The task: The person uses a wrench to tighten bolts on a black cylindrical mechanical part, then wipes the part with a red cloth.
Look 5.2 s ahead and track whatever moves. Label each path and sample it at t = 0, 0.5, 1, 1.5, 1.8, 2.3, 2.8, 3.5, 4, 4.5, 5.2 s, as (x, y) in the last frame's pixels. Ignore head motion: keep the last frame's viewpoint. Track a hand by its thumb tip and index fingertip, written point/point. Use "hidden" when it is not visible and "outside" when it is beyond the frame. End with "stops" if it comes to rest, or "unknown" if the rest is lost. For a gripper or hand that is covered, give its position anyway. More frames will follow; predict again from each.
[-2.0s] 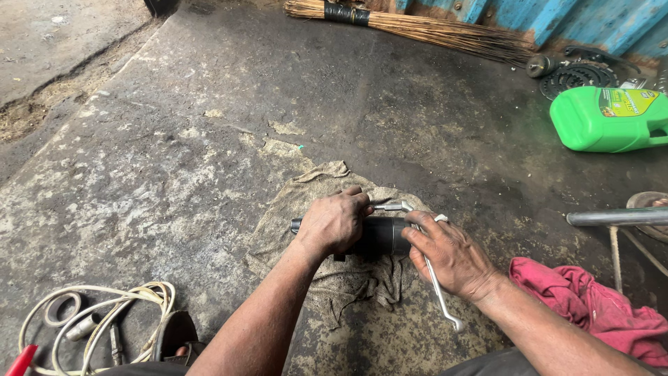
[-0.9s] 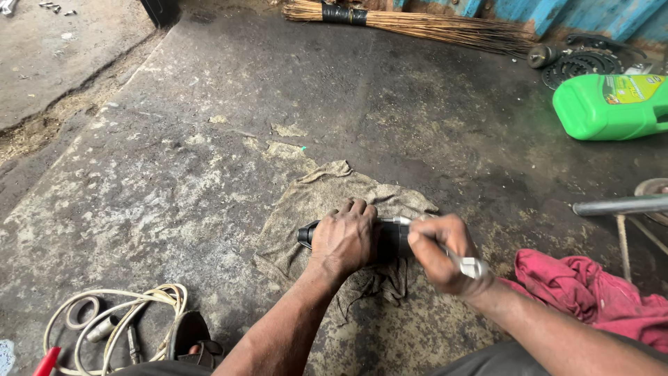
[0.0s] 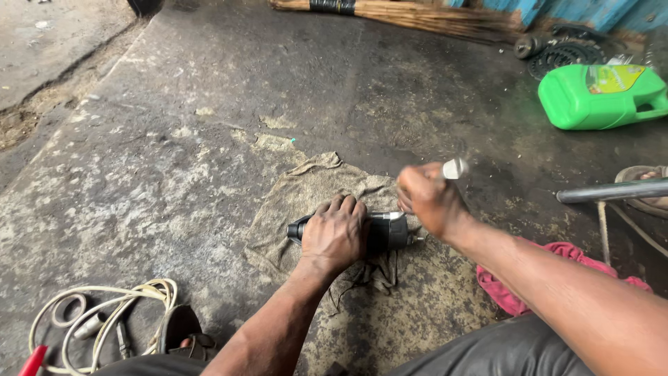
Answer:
black cylindrical starter motor: (367, 232) (365, 229) (364, 220) (356, 211) (359, 218) (367, 221) (366, 221) (359, 218) (365, 217) stops
silver ring wrench: (430, 188) (441, 205) (428, 178) (473, 161) (448, 182) (432, 218) (442, 207) (388, 171) (426, 124) (454, 215) (423, 250)
silver socket with extension bar: (388, 215) (390, 208) (379, 213) (385, 189) (376, 190) (370, 206) (389, 202) (385, 212) (386, 204) (388, 202) (382, 204)
left hand: (355, 220)/(356, 205) (365, 214)/(361, 188) (376, 205)/(343, 178) (344, 181)/(328, 193) (343, 184)/(328, 195) (360, 228)/(355, 207) (376, 212)/(367, 207) stops
right hand: (405, 173)/(415, 193) (388, 215)/(389, 202) (389, 197)/(391, 198) (402, 175)/(399, 183) (393, 180)/(398, 180) (386, 199)/(385, 199) (409, 185)/(403, 187) (368, 141)/(370, 157) (414, 128)/(422, 136) (429, 205)/(424, 199) (414, 246)/(409, 235)

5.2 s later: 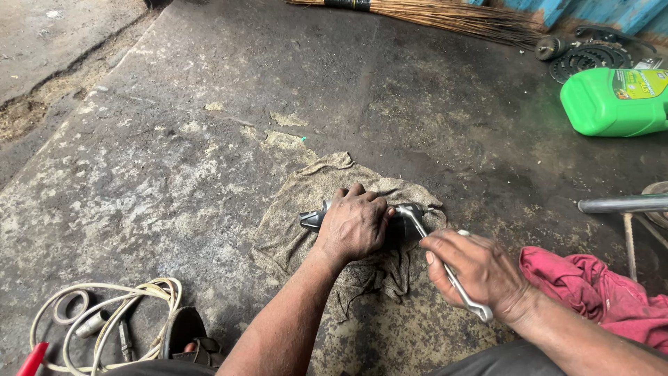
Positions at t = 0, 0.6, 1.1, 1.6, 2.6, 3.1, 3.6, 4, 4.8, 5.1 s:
black cylindrical starter motor: (378, 225) (379, 220) (380, 220) (384, 215) (380, 213) (379, 168) (323, 168) (309, 155) (329, 163) (325, 166)
silver ring wrench: (441, 261) (452, 201) (431, 154) (419, 136) (461, 178) (485, 190) (486, 181) (494, 182) (395, 248) (505, 182)
silver socket with extension bar: (399, 210) (403, 207) (397, 203) (400, 196) (469, 218) (450, 172) (505, 116) (382, 184) (379, 189) (387, 193)
left hand: (392, 211)/(380, 214) (391, 208)/(380, 210) (388, 205)/(378, 210) (384, 205)/(376, 207) (376, 242)/(358, 206) (378, 192)/(353, 166) (305, 174)/(333, 145) (299, 164)/(311, 150) (307, 175)/(339, 162) (310, 167)/(321, 160)
right hand: (433, 257)/(427, 244) (434, 178)/(448, 211) (408, 113)/(427, 145) (387, 88)/(404, 119) (473, 184)/(457, 188) (461, 190)/(461, 191) (545, 129)/(491, 130) (400, 219)/(394, 186) (415, 200)/(373, 199) (399, 225)/(395, 194)

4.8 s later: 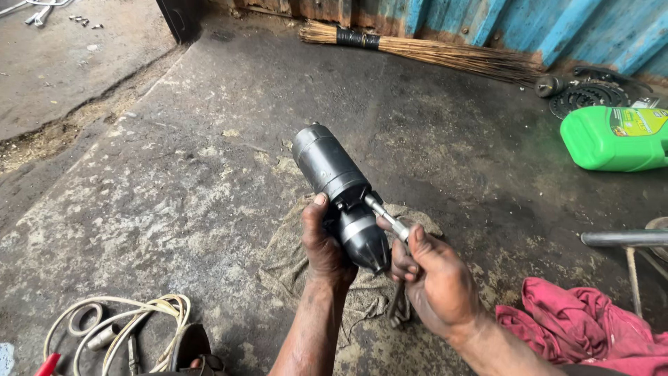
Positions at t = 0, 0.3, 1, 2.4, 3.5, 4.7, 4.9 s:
silver ring wrench: (402, 274) (505, 215) (491, 200) (490, 203) (492, 246) (484, 220) (483, 210)
silver socket with extension bar: (387, 217) (396, 221) (381, 217) (378, 217) (396, 236) (392, 218) (380, 226)
left hand: (322, 202)/(351, 191) (325, 195)/(334, 188) (335, 194)/(332, 188) (334, 191)/(327, 185) (332, 192)/(339, 190) (337, 195)/(336, 193) (346, 195)/(332, 195)
right hand: (421, 228)/(381, 226) (406, 251)/(403, 222) (393, 248)/(388, 222) (387, 253)/(382, 225) (401, 267)/(398, 235) (409, 242)/(402, 219) (386, 254)/(384, 222)

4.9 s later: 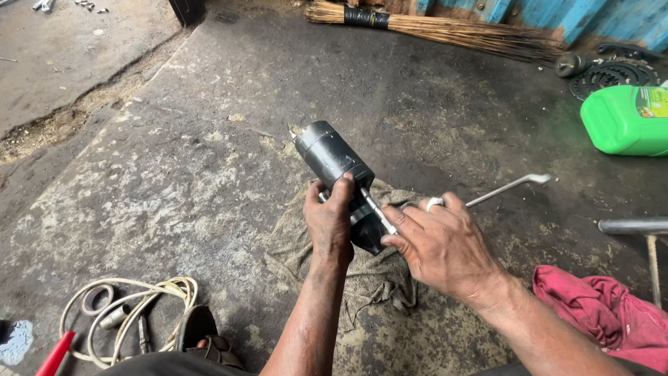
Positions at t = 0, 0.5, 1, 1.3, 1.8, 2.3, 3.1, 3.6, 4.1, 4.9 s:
black cylindrical starter motor: (342, 180) (345, 181) (358, 177) (339, 183) (341, 182) (353, 184) (341, 201) (386, 234) (448, 225) (408, 197)
silver ring wrench: (491, 194) (488, 201) (411, 258) (497, 183) (491, 189) (479, 218) (399, 295) stops
silver socket with extension bar: (379, 212) (372, 205) (374, 216) (387, 205) (377, 211) (382, 224) (358, 287) stops
red cloth: (597, 311) (597, 311) (597, 311) (597, 311) (597, 311) (597, 311) (597, 311) (531, 250) (503, 233) (472, 263)
left hand: (346, 179)/(333, 180) (359, 181)/(333, 181) (352, 185)/(351, 174) (342, 178)/(326, 179) (355, 182)/(334, 181) (357, 189)/(345, 184) (345, 237)/(328, 191) (386, 252)/(375, 193) (446, 251)/(427, 179) (410, 226)/(390, 176)
right hand: (387, 241)/(386, 208) (393, 240)/(387, 214) (415, 240)/(387, 240) (412, 240)/(406, 214) (388, 247)/(388, 218) (386, 257)/(389, 226) (519, 284)/(553, 272) (539, 207)/(516, 193) (506, 110)/(511, 81) (412, 228)/(447, 179)

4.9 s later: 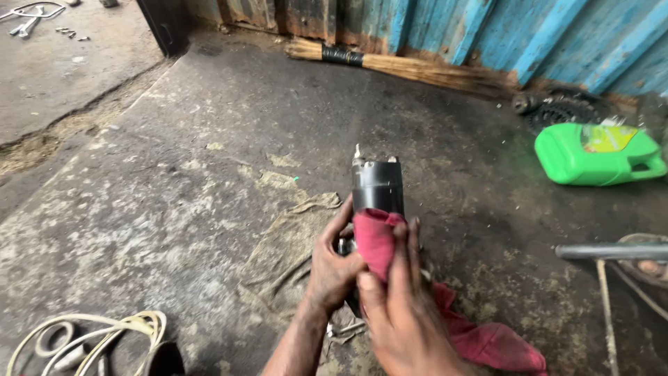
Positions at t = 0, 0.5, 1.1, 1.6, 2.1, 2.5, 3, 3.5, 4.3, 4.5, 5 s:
black cylindrical starter motor: (376, 225) (389, 246) (417, 225) (377, 202) (356, 200) (365, 203) (397, 210) (464, 274) (466, 263) (439, 231) (460, 257)
red cloth: (423, 287) (426, 252) (414, 266) (416, 233) (429, 253) (432, 241) (393, 236) (527, 241) (493, 258) (475, 260) hidden
left hand: (377, 253)/(360, 204) (386, 265)/(378, 212) (426, 272)/(373, 193) (381, 247)/(349, 187) (359, 237)/(332, 178) (379, 245)/(339, 181) (420, 275)/(369, 194) (409, 296)/(456, 296) (396, 283)/(454, 305) (432, 286)/(415, 243) (410, 294)/(456, 284)
right hand: (378, 255)/(409, 209) (420, 233)/(410, 221) (442, 193)/(439, 175) (492, 171)/(463, 168) (501, 175)/(515, 183) (554, 145)/(534, 158) (404, 231)/(446, 183) (470, 203)/(425, 186) (489, 242)/(436, 214) (456, 228)/(414, 209) (473, 213)/(440, 176)

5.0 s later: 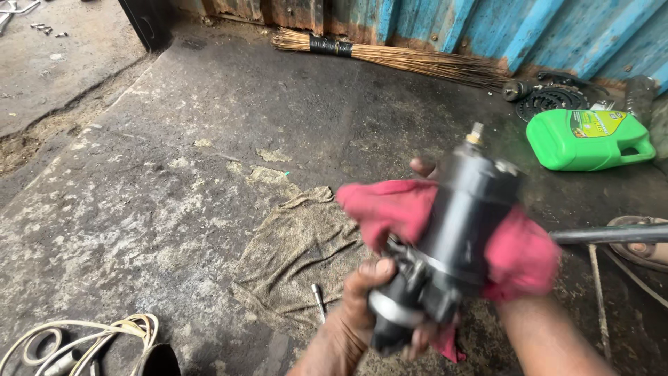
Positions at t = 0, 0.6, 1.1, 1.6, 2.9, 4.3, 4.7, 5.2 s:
black cylindrical starter motor: (449, 249) (422, 231) (434, 225) (422, 217) (401, 211) (417, 211) (430, 228) (429, 215)
red cloth: (485, 242) (457, 225) (470, 256) (472, 228) (421, 236) (428, 244) (472, 250) (459, 216)
left hand: (399, 287)/(446, 275) (438, 288)/(400, 235) (428, 270)/(424, 245) (413, 263)/(393, 201) (409, 270)/(372, 219) (412, 281)/(385, 227) (426, 270)/(406, 229) (445, 287)/(396, 219)
right hand: (461, 203)/(428, 167) (462, 181)/(472, 151) (466, 238)/(419, 194) (416, 209)/(405, 185) (415, 199)/(418, 177) (437, 234)/(413, 186) (467, 190)/(425, 161) (488, 189)/(462, 145)

